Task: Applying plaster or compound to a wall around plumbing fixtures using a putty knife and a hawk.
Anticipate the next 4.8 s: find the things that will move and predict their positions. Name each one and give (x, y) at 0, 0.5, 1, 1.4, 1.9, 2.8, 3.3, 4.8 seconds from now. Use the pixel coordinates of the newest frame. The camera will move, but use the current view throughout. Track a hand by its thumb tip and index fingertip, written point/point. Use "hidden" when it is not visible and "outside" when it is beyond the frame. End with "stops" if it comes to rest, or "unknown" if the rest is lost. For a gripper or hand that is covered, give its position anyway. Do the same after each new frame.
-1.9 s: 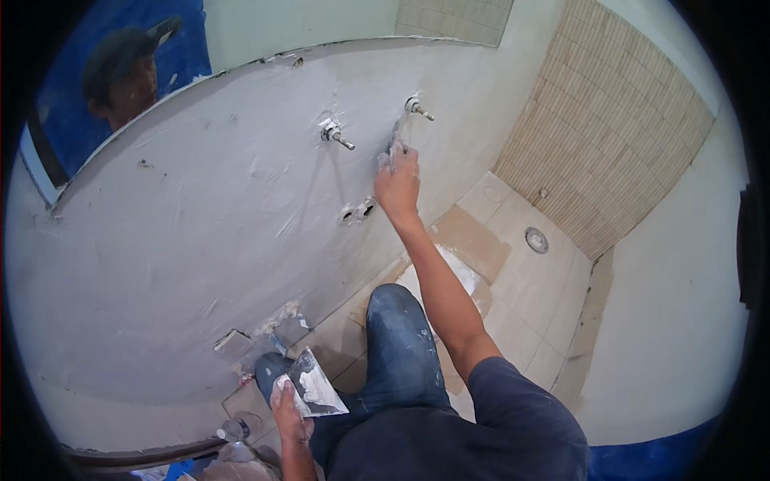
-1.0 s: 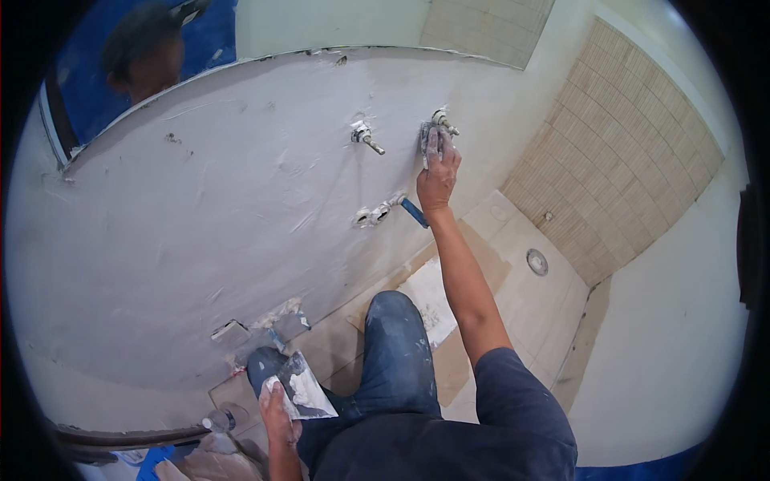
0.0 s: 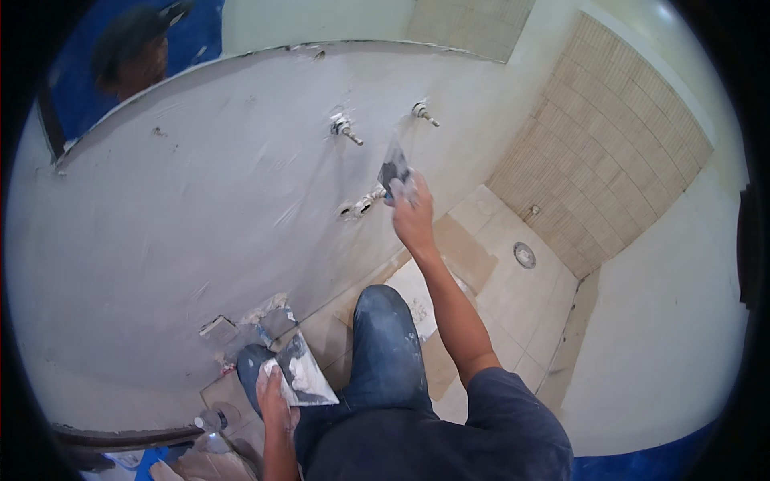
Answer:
metal scraper blade loaded with white plaster: (302, 373) (301, 321) (298, 333) (297, 329) (250, 325) (272, 351) (273, 353) (279, 356)
plaster-smeared metal putty knife: (395, 172) (341, 324) (342, 308) (344, 318) (338, 310) (414, 130) (386, 127) (415, 150)
left hand: (275, 365)/(278, 353) (273, 325)/(275, 315) (266, 320)/(266, 308) (269, 315)/(267, 305) (225, 322)/(228, 312) (251, 345)/(249, 333) (248, 349)/(250, 340) (257, 352)/(256, 341)
right hand: (395, 181)/(394, 167) (367, 339)/(335, 316) (363, 331)/(338, 320) (371, 343)/(347, 339) (360, 322)/(344, 311) (415, 136)/(421, 130) (379, 146)/(386, 126) (418, 152)/(420, 148)

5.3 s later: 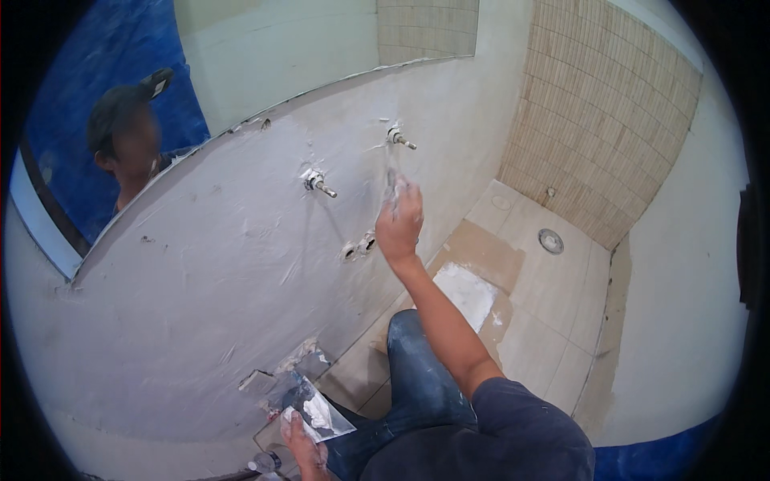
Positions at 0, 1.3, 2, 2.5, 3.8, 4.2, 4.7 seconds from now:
metal scraper blade loaded with white plaster: (316, 411) (321, 411) (322, 413) (321, 413) (323, 412) (324, 414) (332, 410)
plaster-smeared metal putty knife: (392, 188) (423, 173) (396, 163) (413, 187) (390, 158) (390, 145) (391, 142)
right hand: (390, 196)/(394, 172) (416, 184)/(418, 168) (399, 182)/(397, 151) (407, 192)/(408, 173) (394, 150)/(396, 149) (397, 124)/(397, 135) (387, 146)/(388, 140)

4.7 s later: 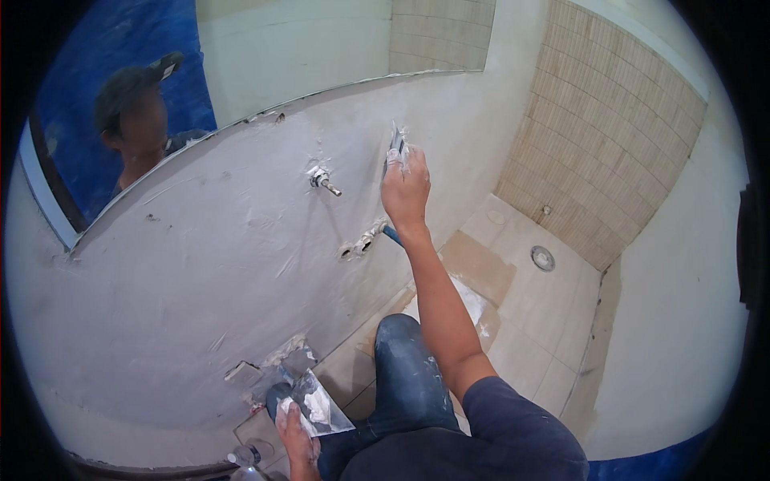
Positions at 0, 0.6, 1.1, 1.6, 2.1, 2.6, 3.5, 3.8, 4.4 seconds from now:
metal scraper blade loaded with white plaster: (316, 406) (330, 375) (309, 361) (319, 368) (295, 373) (312, 379) (317, 384) stops
plaster-smeared metal putty knife: (396, 149) (379, 286) (371, 333) (352, 354) (418, 228) (401, 157) (377, 132) (411, 145) (403, 126)
left hand: (292, 402)/(292, 391) (303, 374)/(306, 362) (279, 357)/(284, 345) (291, 353)/(283, 340) (267, 367)/(263, 356) (285, 373)/(285, 360) (292, 379)/(293, 367) stops
right hand: (392, 152)/(393, 146) (386, 296)/(382, 276) (394, 343)/(359, 341) (378, 357)/(345, 372) (433, 232)/(417, 213) (416, 146)/(406, 141) (382, 108)/(377, 116) (423, 132)/(414, 131) (404, 105)/(399, 115)

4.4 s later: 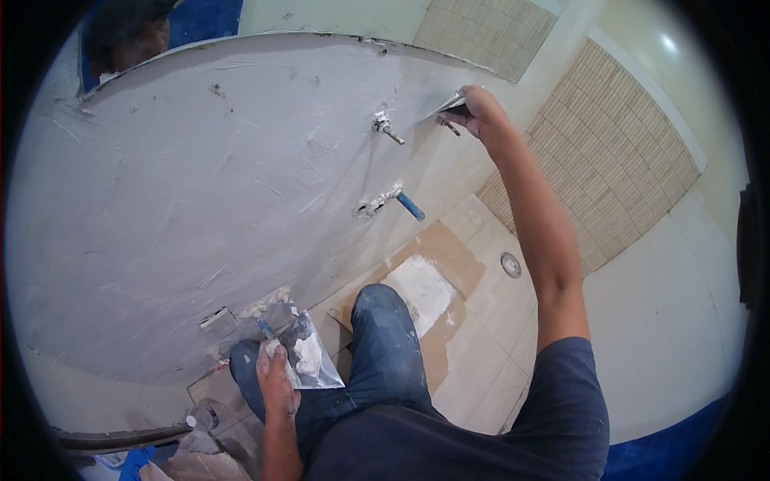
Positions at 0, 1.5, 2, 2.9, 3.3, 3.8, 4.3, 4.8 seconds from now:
plaster-smeared metal putty knife: (450, 105) (480, 107) (457, 99) (445, 111) (462, 87) (471, 94) (449, 118) (493, 165)
right hand: (459, 87)/(449, 93) (485, 114)/(483, 100) (456, 114)/(460, 90) (457, 130)/(444, 100) (465, 110)/(459, 76) (472, 117)/(468, 85) (464, 134)/(450, 106) (498, 172)/(493, 163)

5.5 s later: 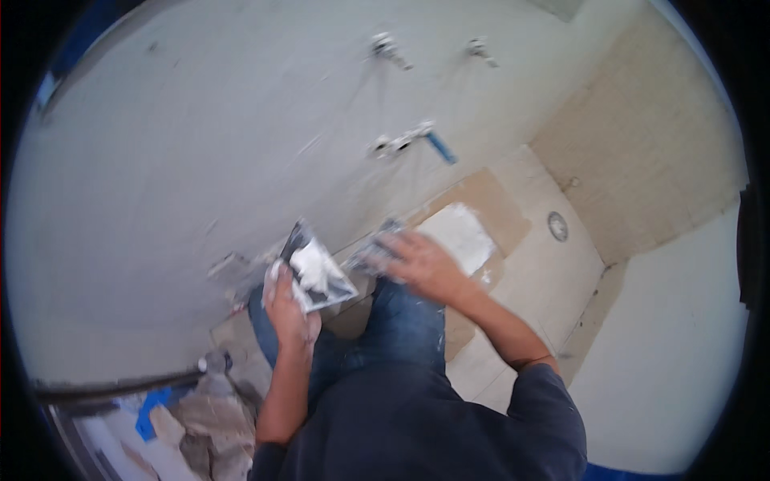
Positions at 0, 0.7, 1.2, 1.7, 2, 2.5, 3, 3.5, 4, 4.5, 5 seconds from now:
metal scraper blade loaded with white plaster: (313, 268) (303, 270) (219, 261) (190, 258) (200, 254) (199, 261) (202, 262) stops
plaster-smeared metal putty knife: (377, 250) (368, 265) (527, 129) (553, 54) (545, 45) (553, 42) (535, 67) (510, 40) (515, 53) (533, 41) (557, 55)
left hand: (286, 263)/(291, 251) (274, 254)/(268, 242) (199, 224)/(208, 218) (189, 216)/(194, 208) (197, 219)/(197, 218) (193, 223)/(196, 218) (200, 222)/(201, 219) (196, 228)/(197, 223) (194, 229)/(198, 224) (205, 223)/(205, 222) (201, 227)/(205, 221)
right hand: (404, 271)/(366, 254) (387, 288)/(360, 289) (534, 138)/(528, 125) (555, 61)/(556, 55) (535, 54)/(541, 46) (556, 49)/(556, 43) (535, 73)/(542, 59) (516, 58)/(524, 37) (516, 68)/(515, 44) (532, 50)/(536, 43) (553, 59)/(555, 53)

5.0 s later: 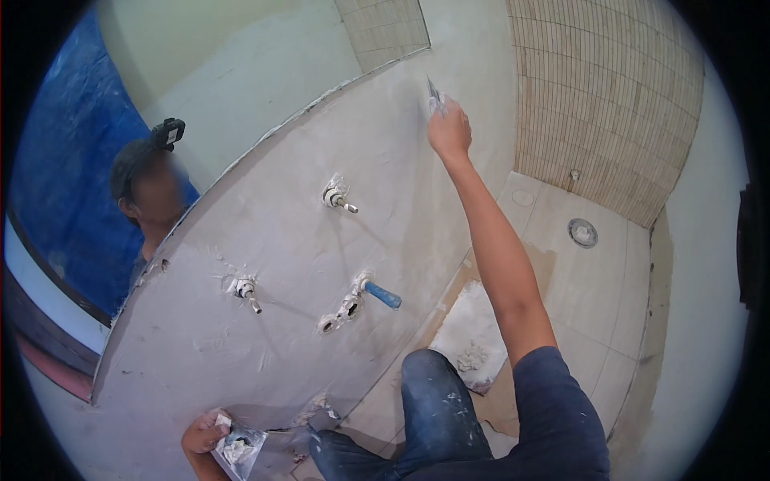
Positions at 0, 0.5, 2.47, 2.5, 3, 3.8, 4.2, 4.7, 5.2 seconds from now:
metal scraper blade loaded with white plaster: (238, 449) (239, 451) (241, 448) (242, 448) (317, 417) (329, 450) (284, 437) (222, 447) (219, 454)
plaster-smeared metal putty knife: (434, 96) (400, 146) (380, 182) (375, 195) (377, 370) (325, 453) (353, 430) (442, 190) (419, 149)
left hand: (225, 426)/(228, 420) (226, 428)/(229, 422) (227, 428)/(229, 421) (228, 427)/(230, 419) (284, 413)/(287, 404) (296, 439)/(299, 424) (257, 438)/(261, 425) (208, 425)/(209, 420) (207, 430)/(207, 424)
right hand: (433, 106)/(432, 95) (415, 167)/(398, 135) (397, 193)/(385, 165) (398, 201)/(385, 173) (391, 377)/(376, 357) (354, 457)/(322, 471) (379, 431)/(354, 441) (444, 192)/(440, 184) (418, 157)/(421, 145)

